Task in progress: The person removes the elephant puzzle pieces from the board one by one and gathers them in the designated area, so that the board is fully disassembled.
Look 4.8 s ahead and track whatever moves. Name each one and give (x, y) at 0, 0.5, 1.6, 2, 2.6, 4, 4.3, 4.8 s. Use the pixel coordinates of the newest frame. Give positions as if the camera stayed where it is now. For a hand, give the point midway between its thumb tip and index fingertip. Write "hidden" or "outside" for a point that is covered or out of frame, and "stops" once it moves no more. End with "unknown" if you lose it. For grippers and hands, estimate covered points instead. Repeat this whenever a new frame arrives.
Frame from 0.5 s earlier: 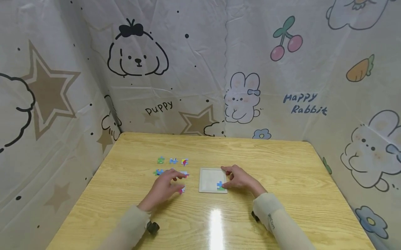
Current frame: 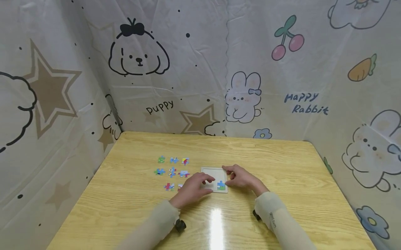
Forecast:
blue and green puzzle piece: (221, 186) (221, 186) (222, 186) (222, 186) (219, 185) (177, 180) (168, 179) (158, 180)
left hand: (213, 184) (220, 184) (222, 183) (222, 182) (218, 181) (176, 176) (167, 177) (157, 178)

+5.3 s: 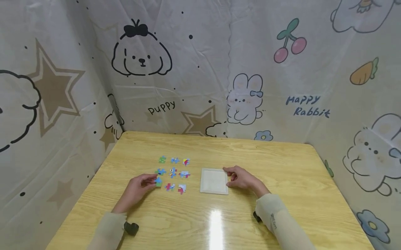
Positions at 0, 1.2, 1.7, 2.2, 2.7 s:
left hand: (158, 179) (157, 179) (158, 180) (157, 180) (155, 168)

